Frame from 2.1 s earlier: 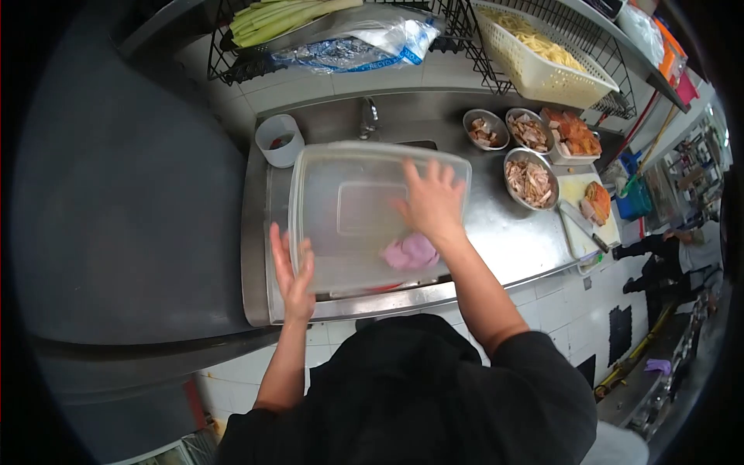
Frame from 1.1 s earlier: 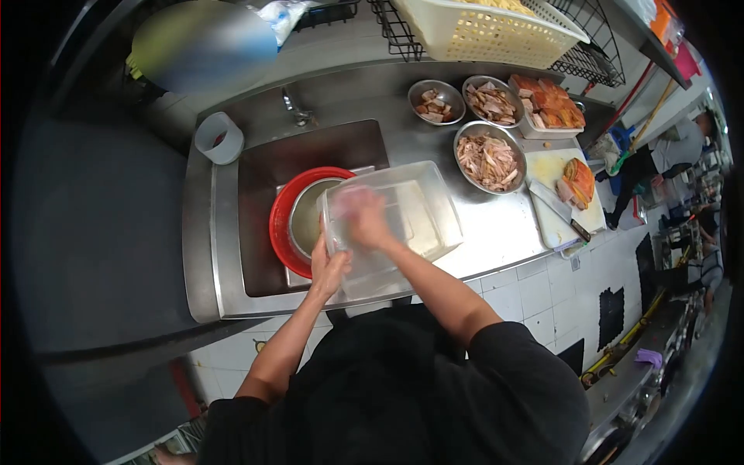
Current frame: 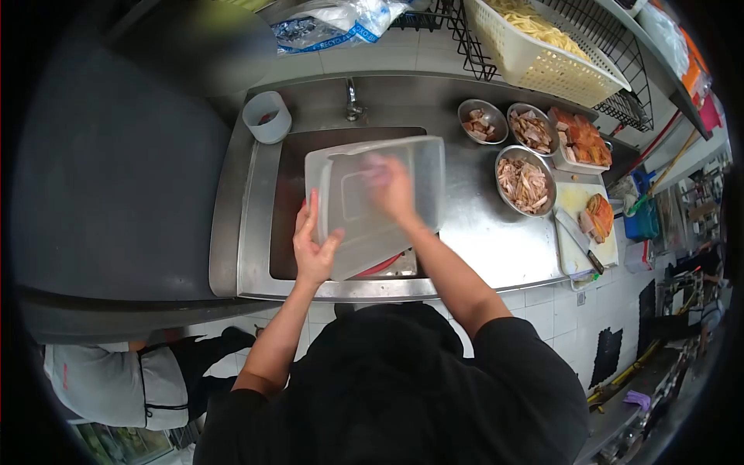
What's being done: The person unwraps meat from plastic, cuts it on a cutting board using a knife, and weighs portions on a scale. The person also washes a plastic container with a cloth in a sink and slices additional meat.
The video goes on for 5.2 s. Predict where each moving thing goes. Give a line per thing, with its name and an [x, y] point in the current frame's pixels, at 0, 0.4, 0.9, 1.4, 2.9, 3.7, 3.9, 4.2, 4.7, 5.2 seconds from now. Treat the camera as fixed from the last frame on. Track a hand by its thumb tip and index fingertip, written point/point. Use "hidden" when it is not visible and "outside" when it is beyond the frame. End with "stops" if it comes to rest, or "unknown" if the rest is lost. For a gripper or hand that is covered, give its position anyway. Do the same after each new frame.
translucent plastic container: [372, 202] [357, 211] [357, 215] [394, 242] [412, 239] [418, 242] [355, 196] [464, 201] [599, 142] [596, 136]
pink cloth: [377, 171] [389, 234] [360, 250] [421, 214] [350, 264] [356, 275] [455, 253] [488, 243] stops
left hand: [333, 229]/[313, 191] [308, 231]/[288, 199] [298, 220]/[281, 194] [340, 243]/[340, 220] [349, 219]/[354, 213] [341, 217]/[339, 203] [269, 202]/[270, 198] [370, 198]/[373, 195] [572, 107]/[564, 110] [578, 104]/[570, 101]
right hand: [373, 186]/[371, 174] [383, 244]/[365, 235] [370, 259]/[356, 252] [426, 228]/[427, 209] [354, 270]/[347, 256] [375, 292]/[364, 274] [482, 261]/[474, 238] [508, 289]/[509, 279] [571, 302]/[567, 298] [608, 268]/[611, 260]

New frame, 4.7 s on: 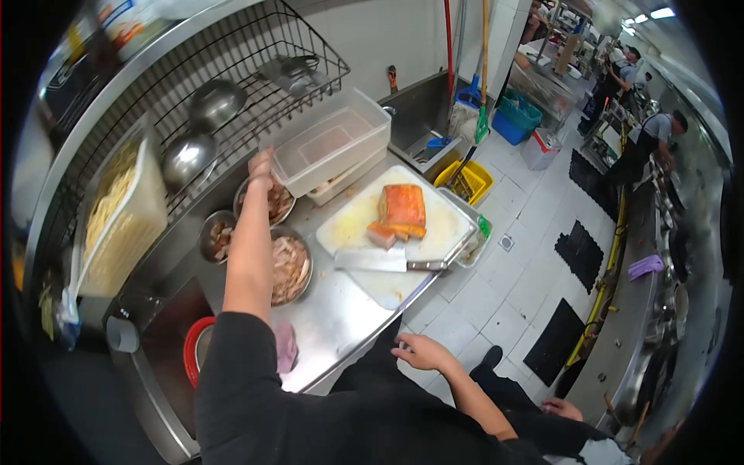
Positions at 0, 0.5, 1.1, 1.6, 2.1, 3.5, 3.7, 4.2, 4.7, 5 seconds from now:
large kitchen knife: [386, 260] [385, 261] [406, 274] [445, 222] [453, 216] [405, 237] [412, 244] [436, 247] [434, 253] [421, 248]
small block of pork: [380, 235] [380, 235] [380, 235] [357, 225] [340, 223] stops
long strip of pork: [405, 230] [405, 230] [405, 230] [405, 230] [400, 229] [383, 267] [385, 264] [359, 244] [351, 257] [351, 257]
short strip of pork: hidden [396, 227] [396, 227] [396, 227] [396, 227] [396, 227] [396, 227] [396, 227] [408, 246] [409, 249]
left hand: [270, 145]/[273, 151] [275, 133]/[269, 138] [374, 220]/[352, 209] [371, 228]/[349, 209] [425, 225]/[378, 216] [389, 279]/[373, 263] [395, 277]/[379, 264] [371, 253]/[366, 240] [407, 261]/[397, 247] [409, 266]/[401, 252]
right hand: [392, 356]/[395, 346] [438, 270]/[436, 256] [450, 267]/[451, 260] [470, 237]/[483, 246] [479, 231]/[491, 241] [438, 239]/[440, 238] [448, 249]/[449, 246] [468, 249]/[467, 247] [473, 255]/[468, 249] [462, 255]/[461, 249]

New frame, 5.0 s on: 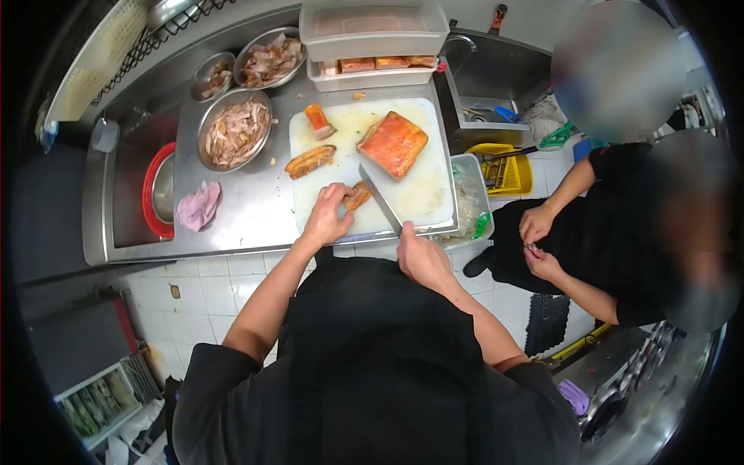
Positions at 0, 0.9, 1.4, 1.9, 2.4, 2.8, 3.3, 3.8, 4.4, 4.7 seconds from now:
large kitchen knife: [381, 202] [400, 215] [387, 230] [308, 154] [368, 209] [380, 197] [361, 193] [354, 184] [337, 182] [343, 206]
long strip of pork: [309, 162] [309, 162] [309, 162] [309, 162] [318, 158] [342, 193] [347, 198] [348, 198] [341, 202] [341, 201]
short strip of pork: [356, 196] [354, 190] [366, 187] [206, 76] [213, 81] stops
left hand: [348, 212]/[350, 191] [349, 201]/[346, 180] [374, 200]/[366, 178] [215, 77]/[210, 72] [310, 168]/[308, 150] [333, 206]/[333, 185] [349, 209]/[346, 188] [343, 213]/[338, 192] [336, 214]/[330, 195] [333, 217]/[329, 200]
right hand: [404, 246]/[410, 239] [412, 244]/[413, 234] [394, 246]/[393, 240] [331, 200]/[343, 196] [375, 245]/[385, 242] [395, 235]/[403, 227] [393, 229]/[393, 216] [384, 219]/[386, 210] [371, 220]/[372, 211] [377, 242]/[377, 233]

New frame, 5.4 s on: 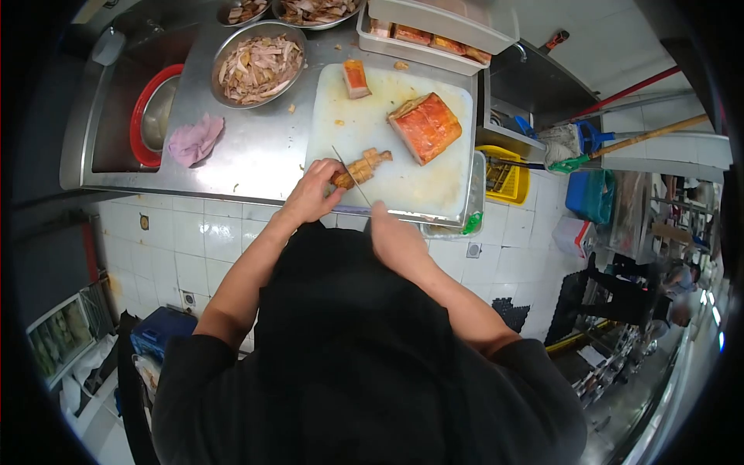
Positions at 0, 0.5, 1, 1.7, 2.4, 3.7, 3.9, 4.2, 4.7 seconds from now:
large kitchen knife: [352, 177] [353, 188] [399, 178] [366, 210] [283, 28] [408, 184] [404, 181] [391, 158] [382, 153]
small block of pork: [356, 79] [356, 79] [356, 79] [356, 79] [356, 79] [358, 69] [349, 91] [357, 148] [359, 148]
long strip of pork: [358, 170] [357, 169] [362, 168] [358, 162] [247, 1] stops
left hand: [340, 190]/[342, 172] [338, 189]/[337, 175] [366, 182]/[360, 151] [369, 161]/[358, 145] [263, 0]/outside [368, 72]/[347, 59] [364, 99]/[355, 80] [368, 147]/[357, 131] [362, 136]/[359, 133]
right hand: [382, 227]/[382, 217] [386, 238]/[384, 227] [406, 219]/[414, 205] [370, 219]/[369, 210] [285, 66]/[297, 67] [417, 224]/[426, 224] [408, 223]/[418, 219] [395, 210]/[405, 200] [396, 211]/[400, 201]

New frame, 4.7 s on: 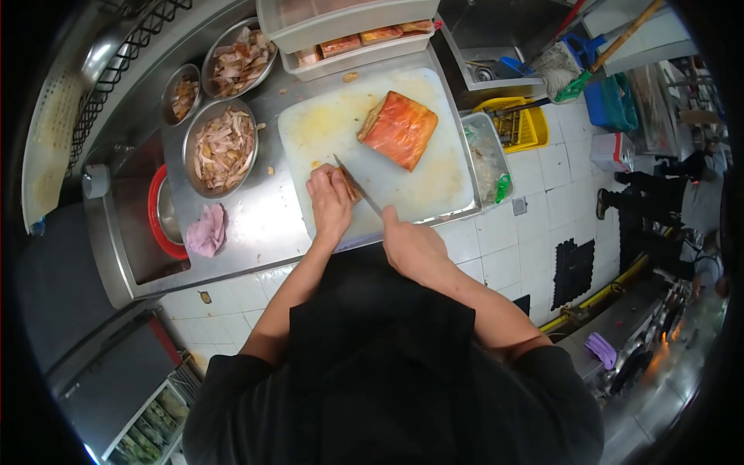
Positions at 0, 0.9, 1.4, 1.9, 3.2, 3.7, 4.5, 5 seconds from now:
large kitchen knife: [359, 187] [384, 165] [414, 180] [384, 184] [432, 220] [395, 176] [400, 160] [460, 197]
small block of pork: [342, 185] [336, 184] [315, 151] [295, 119] stops
large slab of pork: [398, 130] [398, 130] [398, 130] [398, 130] [355, 164] [357, 184] [352, 182] [338, 185]
thin pork trimming: hidden hidden hidden hidden hidden hidden [393, 178] [408, 159]
left hand: [337, 174]/[335, 171] [339, 177]/[330, 170] [355, 173]/[358, 167] [282, 118]/[280, 89] [383, 185]/[352, 143] [367, 185]/[368, 172] [360, 176]/[359, 164] [401, 170]/[402, 163]
right hand: [395, 237]/[396, 226] [403, 211]/[408, 196] [429, 227]/[439, 218] [407, 228]/[417, 217] [455, 254]/[457, 242] [411, 224]/[418, 212] [414, 211]/[420, 197] [464, 239]/[471, 226]

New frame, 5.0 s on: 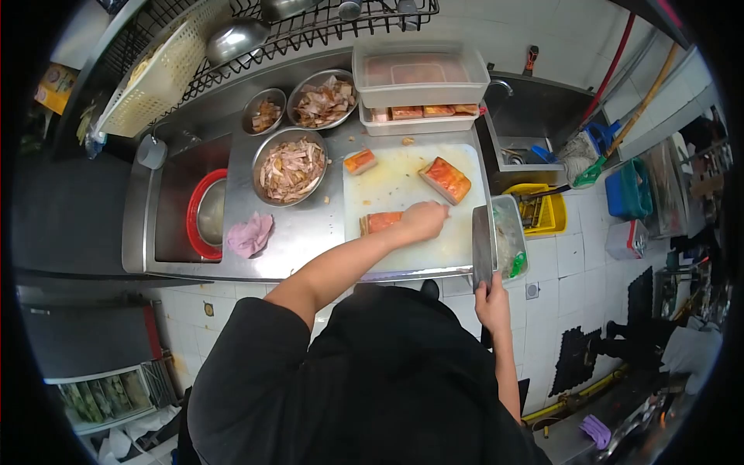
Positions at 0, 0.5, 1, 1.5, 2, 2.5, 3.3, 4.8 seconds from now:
large kitchen knife: [481, 248] [462, 243] [449, 226] [457, 234] [445, 224] [445, 232] stops
large slab of pork: [384, 223] [385, 227] [380, 201] [380, 201] [380, 201] [409, 222] [389, 114] hidden
thin pork trimming: [444, 213] [435, 234] [435, 236] [438, 224] hidden hidden hidden hidden
left hand: [437, 220]/[438, 216] [417, 235]/[425, 213] [426, 244]/[434, 229] [434, 231]/[434, 221] [362, 181]/[368, 157] [396, 236]/[387, 206] [372, 144]/[388, 80] unknown
right hand: [480, 283]/[487, 274] [471, 282]/[478, 275] [463, 264]/[470, 254] [469, 266]/[477, 262] [454, 263]/[461, 261] stops

